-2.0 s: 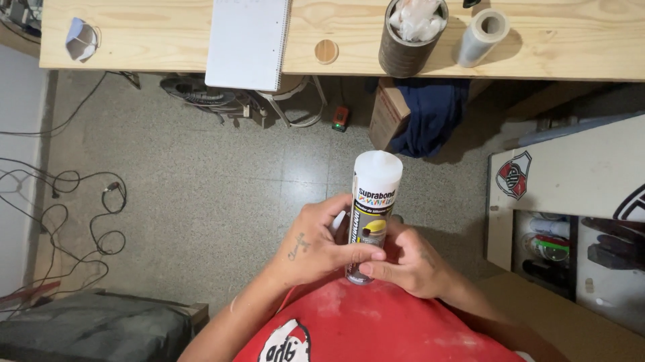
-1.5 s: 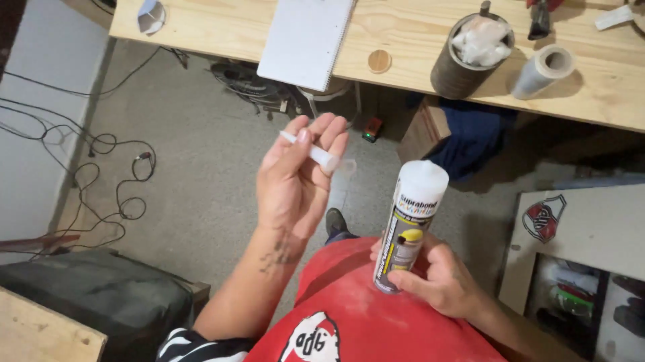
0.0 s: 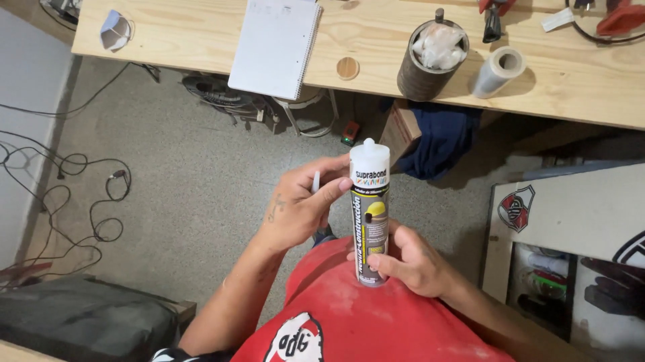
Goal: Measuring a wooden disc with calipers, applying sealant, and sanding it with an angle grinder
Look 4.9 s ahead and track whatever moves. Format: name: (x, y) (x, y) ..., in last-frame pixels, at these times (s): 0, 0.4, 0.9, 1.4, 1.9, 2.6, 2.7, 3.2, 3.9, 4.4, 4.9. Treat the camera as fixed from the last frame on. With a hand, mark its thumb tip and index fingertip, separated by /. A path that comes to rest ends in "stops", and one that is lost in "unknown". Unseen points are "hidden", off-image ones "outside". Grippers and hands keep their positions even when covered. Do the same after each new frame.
white sealant cartridge: (370, 215) (372, 213) (356, 198) (350, 193) (353, 205) (360, 235) (361, 245) (360, 236) (332, 206) (326, 206) (326, 208)
left hand: (348, 182)/(358, 159) (354, 182)/(361, 162) (353, 186)/(355, 176) (336, 169)/(339, 171) (357, 208)/(361, 183) (368, 212)/(366, 215) (378, 223)/(373, 225) (367, 217)/(365, 214) (326, 144)/(328, 161) (320, 146)/(323, 160) (317, 146)/(319, 155)
right hand: (370, 259)/(360, 239) (368, 259)/(358, 239) (357, 256)/(351, 204) (376, 265)/(378, 198) (368, 275)/(369, 243) (368, 294)/(354, 263) (342, 307)/(330, 279) (352, 281)/(362, 276) (352, 266)/(350, 238) (360, 253)/(355, 239) (359, 252)/(352, 236)

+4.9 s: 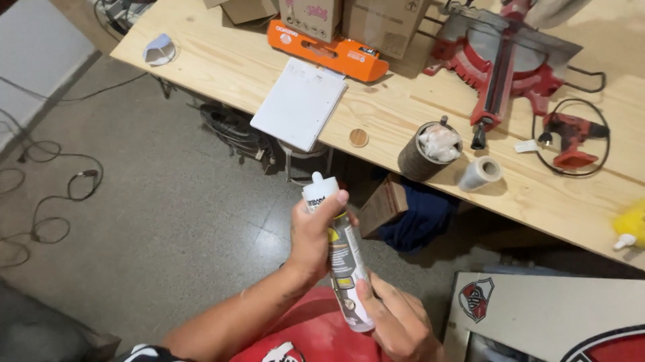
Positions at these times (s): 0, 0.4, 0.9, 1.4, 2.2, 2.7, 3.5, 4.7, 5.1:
white sealant cartridge: (342, 253) (350, 256) (350, 256) (353, 256) (341, 265) (340, 262) (344, 262) (343, 271) (353, 279)
left hand: (346, 196)/(344, 204) (336, 189)/(348, 208) (336, 194)/(350, 208) (339, 192)/(353, 206) (332, 211)/(341, 215) (323, 207)/(332, 209) (324, 204)/(334, 211) (322, 219)/(333, 220) (343, 241)/(355, 239)
right hand: (363, 302)/(361, 284) (361, 303)/(379, 262) (347, 310)/(369, 260) (356, 305)/(370, 261) (342, 316)/(342, 300) (343, 307)/(351, 309) (354, 308)/(363, 309) (357, 309)/(366, 320) (374, 305)/(377, 318)

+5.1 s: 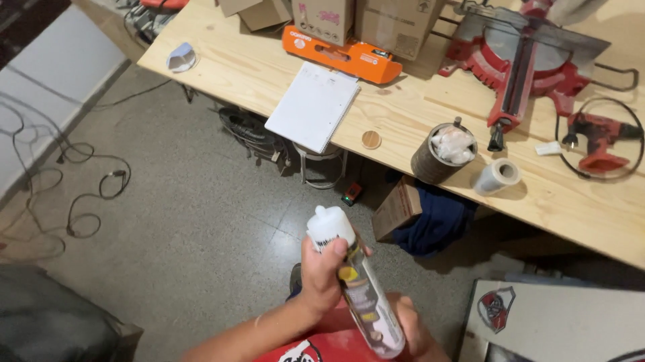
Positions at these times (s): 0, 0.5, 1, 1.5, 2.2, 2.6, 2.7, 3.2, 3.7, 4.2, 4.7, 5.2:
white sealant cartridge: (357, 283) (358, 300) (353, 315) (342, 342) (348, 285) (339, 249) (339, 243) (343, 244) (330, 253) (327, 270) (333, 272) (336, 276)
white plastic nozzle: hidden hidden (371, 258) (359, 274) hidden hidden hidden hidden hidden hidden hidden hidden
left hand: (344, 243)/(359, 241) (349, 284)/(368, 255) (339, 323)/(369, 295) (326, 359)/(356, 307) (318, 236)/(343, 235) (316, 200)/(338, 217) (319, 201)/(338, 224) (323, 207)/(340, 227) (300, 207)/(321, 212) (307, 210)/(315, 216) (313, 207)/(321, 209) (318, 211)/(327, 214)
right hand: (380, 310)/(382, 324) (365, 326)/(366, 327) (364, 314)/(361, 305) (342, 360)/(335, 285) (366, 336)/(374, 333) (344, 307)/(349, 306) (344, 294)/(349, 287) (349, 288)/(354, 277) (356, 289)/(359, 246) (355, 316)/(349, 278) (360, 313)/(357, 279) (357, 318)/(359, 284)

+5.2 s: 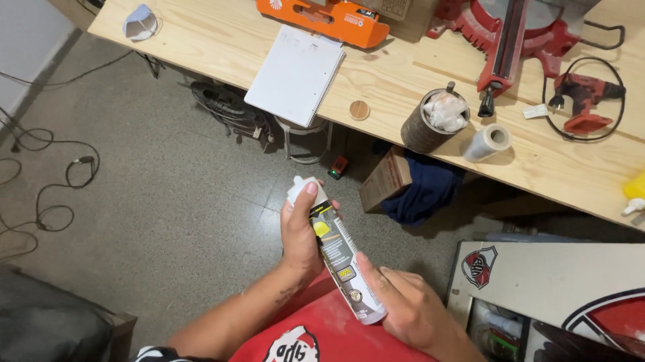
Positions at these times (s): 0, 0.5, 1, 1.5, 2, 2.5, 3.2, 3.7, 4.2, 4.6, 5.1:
white sealant cartridge: (338, 251) (340, 254) (343, 254) (339, 253) (338, 248) (343, 254) (341, 251) (337, 239) (346, 244) (327, 231) (282, 209)
white plastic nozzle: hidden hidden hidden hidden hidden hidden hidden hidden hidden (240, 131) (229, 139)
left hand: (312, 186)/(322, 188) (313, 190)/(328, 196) (316, 188)/(331, 196) (312, 188)/(326, 196) (306, 182)/(323, 190) (312, 188)/(335, 204) (308, 183)/(336, 192) (336, 201)/(339, 182) (311, 215)/(341, 206) (202, 78)/(228, 92) (215, 85)/(240, 105)
right hand: (362, 290)/(362, 257) (366, 294)/(364, 262) (362, 299)/(372, 256) (361, 293)/(366, 254) (358, 291)/(369, 240) (357, 302)/(369, 253) (350, 303)/(373, 256) (343, 300)/(342, 261) (322, 281)/(329, 265) (308, 265)/(340, 229) (300, 257)/(329, 216)

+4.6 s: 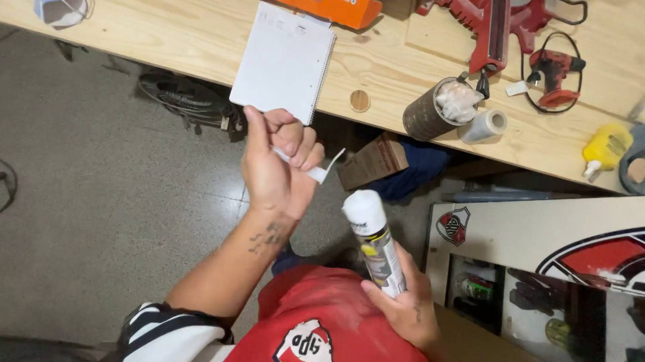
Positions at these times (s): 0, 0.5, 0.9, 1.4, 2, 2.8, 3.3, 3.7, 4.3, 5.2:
white sealant cartridge: (376, 244) (354, 243) (354, 254) (359, 277) (350, 261) (344, 252) (331, 248) (331, 279) (345, 251) (333, 242)
white plastic nozzle: (305, 168) (297, 180) (294, 199) (308, 196) (297, 207) (285, 185) (277, 188) (274, 243) (279, 219) hidden
left hand: (247, 107)/(288, 124) (269, 116)/(305, 139) (254, 127)/(283, 157) (294, 136)/(323, 165) (241, 119)/(259, 170) (249, 110)/(278, 132) (252, 109)/(264, 140) (224, 139)/(253, 189) (200, 138)/(233, 179) (238, 157)/(261, 202)
right hand: (366, 283)/(388, 239) (357, 277)/(385, 233) (365, 293)/(385, 252) (382, 318)/(356, 289) (355, 293)/(380, 257) (346, 299)/(367, 255) (339, 292)/(356, 233) (366, 328)/(338, 289) (418, 279)/(389, 262) (341, 274)/(356, 247)

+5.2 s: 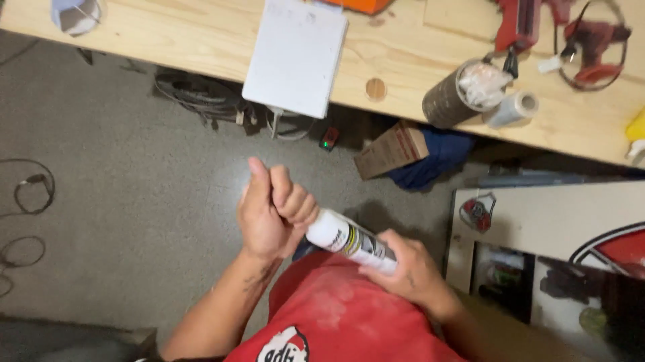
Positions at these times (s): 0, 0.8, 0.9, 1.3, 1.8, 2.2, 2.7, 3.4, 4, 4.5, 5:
white sealant cartridge: (353, 242) (551, 124) (561, 113) (544, 117) (494, 115) (479, 119) (529, 188) (588, 285) (502, 318) (426, 285) (406, 356)
white plastic nozzle: hidden (448, 109) (454, 101) (469, 64) (440, 54) (442, 52) (501, 108) (574, 223) (569, 283) (458, 250) (452, 305)
small wooden disc: (375, 89) (375, 89) (375, 89) (378, 92) (378, 90) (388, 61) (490, 85) (539, 195) (603, 264) (491, 238) (475, 289)
left hand: (254, 160)/(278, 205) (411, 83)/(432, 103) (417, 78)/(430, 101) (382, 106)/(379, 81) (393, 93)/(392, 84) (401, 51)/(400, 53) (511, 61)/(509, 85) (575, 204)/(558, 203) outside/(637, 283) (515, 225)/(511, 239) (491, 279)/(489, 292)
right hand: (361, 273)/(376, 245) (507, 146)/(498, 103) (509, 129)/(507, 92) (484, 111)/(501, 79) (442, 97)/(466, 71) (424, 99)/(461, 77) (530, 192)/(515, 158) (598, 316)/(594, 273) (505, 354)/(475, 307) (400, 306)/(428, 303) outside/(387, 344)

